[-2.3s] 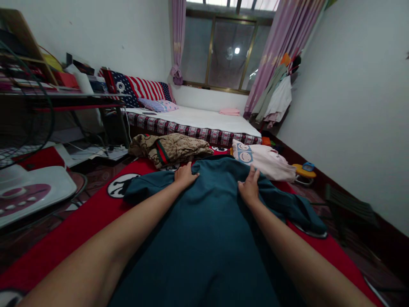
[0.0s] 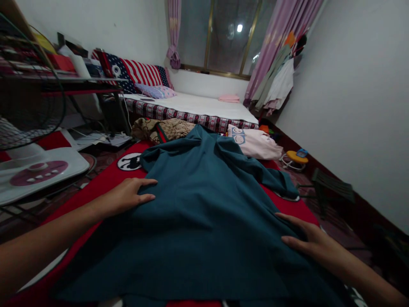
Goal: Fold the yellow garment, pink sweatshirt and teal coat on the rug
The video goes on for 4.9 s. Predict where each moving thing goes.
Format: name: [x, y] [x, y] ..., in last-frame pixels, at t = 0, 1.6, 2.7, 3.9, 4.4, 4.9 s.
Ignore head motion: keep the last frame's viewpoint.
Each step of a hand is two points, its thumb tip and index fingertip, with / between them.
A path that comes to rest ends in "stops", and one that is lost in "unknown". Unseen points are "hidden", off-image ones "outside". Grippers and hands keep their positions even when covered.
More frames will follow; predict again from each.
teal coat: [208, 196] [203, 187] [198, 187] [206, 190] [204, 199] [198, 202]
left hand: [154, 195]/[157, 181] [198, 170]/[205, 163] [151, 165]/[148, 162] [198, 176]/[198, 165] [197, 175]/[196, 164] [157, 196]/[156, 178]
right hand: [282, 235]/[273, 213] [210, 166]/[210, 162] [214, 166]/[211, 164] unknown

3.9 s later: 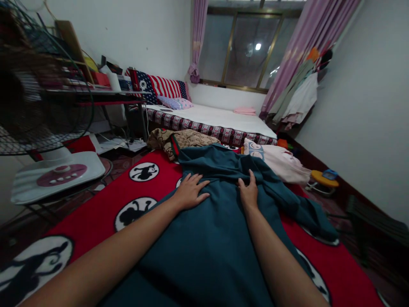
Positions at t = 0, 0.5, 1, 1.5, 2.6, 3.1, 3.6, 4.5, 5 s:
teal coat: [217, 213] [214, 222] [208, 228] [214, 223] [234, 216] [233, 216] [236, 211] [229, 207] [237, 220]
left hand: [209, 195]/[210, 182] [209, 193]/[208, 180] [163, 215]/[164, 193] [153, 238]/[156, 232] [218, 188]/[212, 170] [220, 192]/[218, 174] [223, 194]/[224, 181] [207, 181]/[209, 169] [203, 183]/[206, 176]

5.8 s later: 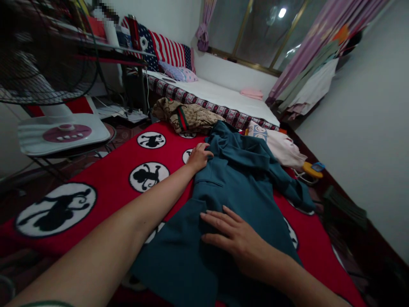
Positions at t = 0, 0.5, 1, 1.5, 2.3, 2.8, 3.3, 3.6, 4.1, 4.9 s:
teal coat: [236, 196] [238, 190] [236, 192] [238, 190] [239, 187] [236, 180] [234, 181] [237, 185] [239, 195] [241, 191]
left hand: [206, 157]/[213, 157] [206, 157]/[213, 158] [210, 155]/[213, 153] [217, 159]/[220, 153] [220, 170]/[225, 163] [220, 170]/[226, 163] [224, 171]/[214, 152] [224, 170]/[215, 153] [224, 172]/[218, 155] [192, 201]/[215, 186]
right hand: [222, 243]/[202, 239] [255, 221]/[251, 224] [225, 181]/[224, 167] [224, 183]/[219, 180] [260, 164]/[251, 159] [222, 133]/[230, 126] [216, 136]/[217, 130] [244, 156]/[238, 149] [250, 175]/[250, 164] [230, 197]/[223, 190]

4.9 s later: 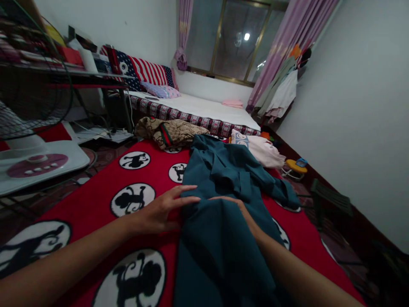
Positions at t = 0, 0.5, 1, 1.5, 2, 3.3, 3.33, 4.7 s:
teal coat: [227, 200] [225, 206] [222, 208] [224, 203] [221, 196] [226, 190] [226, 188] [225, 193]
left hand: [180, 219]/[200, 200] [194, 228]/[187, 228] [151, 276]/[167, 272] [209, 191]/[205, 177] [186, 165]/[190, 165] [208, 148]/[206, 150] [208, 146]/[205, 149] [213, 181]/[210, 166]
right hand: [216, 209]/[209, 202] [223, 217]/[217, 194] [235, 238]/[218, 244] [239, 186]/[247, 173] [236, 225]/[224, 207] [206, 205]/[194, 202] [210, 199]/[196, 196] [213, 225]/[210, 227]

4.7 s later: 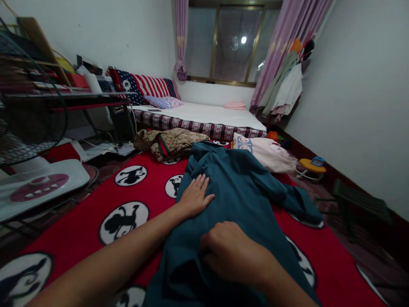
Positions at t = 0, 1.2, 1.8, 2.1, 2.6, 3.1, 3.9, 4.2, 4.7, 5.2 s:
teal coat: [227, 209] [231, 218] [224, 230] [224, 227] [215, 219] [215, 218] [204, 209] [207, 206] [211, 204] [210, 209]
left hand: [214, 194]/[210, 177] [214, 195]/[210, 179] [207, 189]/[212, 181] [211, 193]/[213, 194] [209, 166]/[212, 157] [216, 159]/[217, 158] [194, 171]/[194, 174] [219, 183]/[221, 168] [219, 184]/[222, 185] [221, 188]/[213, 171]
right hand: [210, 255]/[207, 257] [297, 160]/[290, 157] [269, 230]/[267, 211] [294, 292]/[285, 257] [294, 293]/[281, 268] [288, 284]/[275, 259] [202, 248]/[199, 218] [208, 242]/[203, 219] [237, 166]/[233, 155] [220, 159]/[220, 157]

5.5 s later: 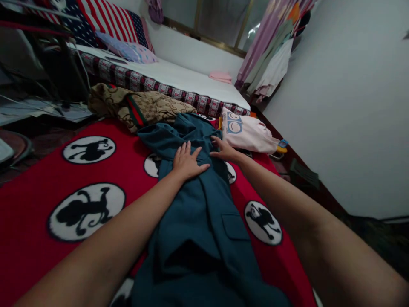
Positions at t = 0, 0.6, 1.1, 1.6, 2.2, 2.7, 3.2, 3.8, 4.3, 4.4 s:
teal coat: [195, 196] [196, 211] [196, 200] [187, 186] [201, 191] [199, 191] [211, 192] [201, 187] [195, 188] [195, 188]
left hand: [210, 165]/[200, 147] [208, 168]/[211, 161] [179, 173]/[187, 166] [149, 133]/[144, 130] [163, 182]/[167, 179] [163, 216]/[175, 197] outside/[266, 298] [203, 168]/[199, 160] [182, 165]/[182, 160] [181, 164]/[183, 157]
right hand: [211, 155]/[211, 138] outside/[269, 296] [241, 266]/[227, 263] [204, 155]/[209, 147] [238, 150]/[228, 152] [236, 150]/[222, 154] [235, 151]/[222, 153] [222, 156]/[220, 153] [212, 165]/[206, 156] [213, 164]/[206, 158]

